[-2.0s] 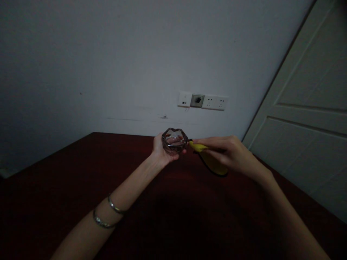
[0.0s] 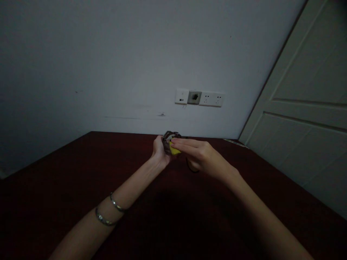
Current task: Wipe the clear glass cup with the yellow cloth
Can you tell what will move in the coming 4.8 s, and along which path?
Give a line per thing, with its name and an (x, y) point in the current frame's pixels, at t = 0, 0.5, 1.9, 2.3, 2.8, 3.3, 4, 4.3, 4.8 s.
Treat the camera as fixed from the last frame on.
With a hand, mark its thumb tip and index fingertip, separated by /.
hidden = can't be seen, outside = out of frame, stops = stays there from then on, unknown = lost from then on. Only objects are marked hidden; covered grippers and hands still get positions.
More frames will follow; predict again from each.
clear glass cup: (171, 142) hidden (176, 153) (181, 151) (180, 149) (177, 144) (177, 145) (172, 142) (172, 143)
yellow cloth: (183, 153) (185, 154) (175, 148) (191, 146) (196, 149) (201, 149) (198, 150) (195, 155) (186, 156)
right hand: (188, 152)/(169, 146) (182, 151)/(167, 143) (180, 150)/(168, 143) (188, 145)/(179, 138) (190, 143)/(181, 135) (197, 140)/(187, 133) (195, 144)/(183, 137) (192, 151)/(179, 143) (187, 153)/(171, 147)

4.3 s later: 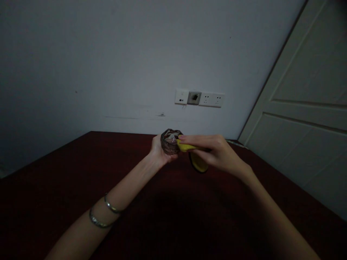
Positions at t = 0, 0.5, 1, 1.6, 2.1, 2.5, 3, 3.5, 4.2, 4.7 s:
clear glass cup: (171, 142) (171, 142) (171, 142) (177, 146) (175, 151) (177, 151) (180, 150) (180, 149) (180, 146) (174, 143)
yellow cloth: (195, 154) (185, 156) (180, 153) (194, 154) (172, 145) (176, 142) (198, 147) (199, 149) (201, 147) (196, 147)
left hand: (170, 135)/(177, 136) (169, 137)/(174, 135) (169, 136)/(173, 135) (174, 138)/(181, 140) (172, 137)/(179, 141) (174, 139)/(181, 143) (177, 142)/(187, 146) (178, 140)/(190, 144) (179, 138)/(190, 142) (173, 136)/(181, 137)
right hand: (192, 150)/(178, 142) (186, 152)/(170, 146) (183, 151)/(168, 144) (186, 145)/(174, 140) (175, 149)/(163, 142) (179, 146)/(168, 140) (186, 144)/(178, 140) (188, 142)/(180, 135) (194, 140)/(186, 133) (191, 142)/(181, 135)

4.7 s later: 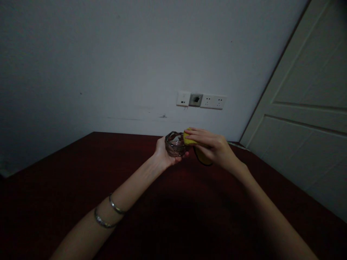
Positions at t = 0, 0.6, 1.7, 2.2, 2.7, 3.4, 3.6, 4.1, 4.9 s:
clear glass cup: (176, 144) (176, 145) (179, 148) (181, 150) (180, 152) (172, 143) (170, 142) (175, 141) (174, 147)
yellow cloth: (198, 149) (179, 143) (208, 136) (194, 142) (179, 142) (187, 148) (185, 150) (172, 149) (202, 141)
left hand: (175, 137)/(184, 139) (170, 139)/(180, 138) (176, 138)/(189, 144) (177, 139)/(189, 146) (178, 139)/(189, 147) (168, 137)/(178, 138) (166, 137)/(173, 136) (167, 136)/(174, 136) (169, 138)/(181, 141)
right hand: (193, 144)/(183, 137) (181, 147)/(171, 141) (210, 122)/(208, 119) (192, 136)/(187, 127) (184, 149)/(174, 140) (189, 148)/(177, 139) (188, 149)/(176, 142) (179, 153)/(167, 147) (205, 128)/(200, 124)

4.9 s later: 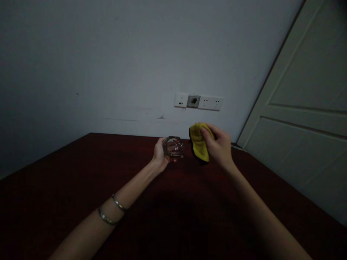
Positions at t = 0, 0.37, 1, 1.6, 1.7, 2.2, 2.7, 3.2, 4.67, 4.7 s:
clear glass cup: (173, 147) (172, 150) (176, 156) (176, 152) (176, 149) (178, 146) (174, 149) (177, 152) (175, 149) (175, 149)
yellow cloth: (200, 142) (205, 154) (204, 166) (199, 166) (198, 163) (198, 164) (205, 144) (189, 146) (193, 148) (193, 148)
right hand: (202, 129)/(197, 125) (198, 136)/(190, 137) (182, 151)/(179, 152) (181, 146)/(182, 147) (182, 143)/(185, 145) (181, 143)/(186, 143) (207, 123)/(213, 128) (182, 147)/(179, 140) (187, 146)/(186, 142) (187, 147)/(185, 143)

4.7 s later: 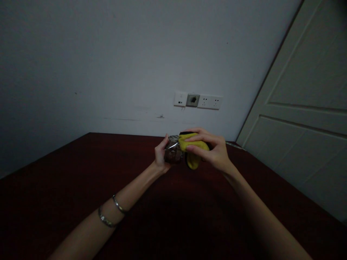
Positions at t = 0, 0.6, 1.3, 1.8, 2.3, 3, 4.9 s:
left hand: (169, 133)/(180, 138) (171, 134)/(178, 141) (173, 134)/(178, 142) (174, 135)/(179, 142) (170, 133)/(181, 139) (167, 133)/(180, 142) (169, 138)/(177, 145)
right hand: (186, 147)/(185, 143) (187, 140)/(186, 138) (184, 142)/(183, 141) (187, 141)/(185, 139) (186, 143)/(184, 139) stops

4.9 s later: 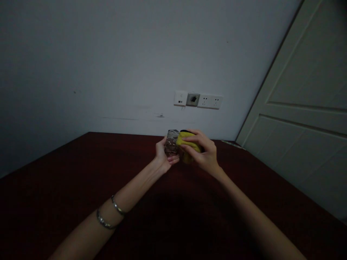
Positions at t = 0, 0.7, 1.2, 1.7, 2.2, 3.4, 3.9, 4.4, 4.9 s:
clear glass cup: (173, 143) (175, 146) (181, 143) (180, 145) (179, 146) (178, 143) stops
yellow cloth: (189, 145) (188, 148) (194, 146) (193, 150) (191, 152) (189, 144) stops
left hand: (168, 138)/(176, 145) (171, 140)/(177, 147) (174, 134)/(186, 148) (182, 160)/(178, 128) (183, 160)/(182, 136) (185, 156)/(182, 132) (184, 156)/(181, 132) (186, 155)/(181, 135) (186, 154)/(179, 134)
right hand: (184, 144)/(184, 140) (182, 140)/(183, 130) (180, 153)/(186, 126) (184, 144)/(187, 130) (181, 146)/(183, 133) (186, 139)/(184, 128) (181, 143)/(179, 130) (182, 146)/(179, 133) (182, 143)/(179, 131)

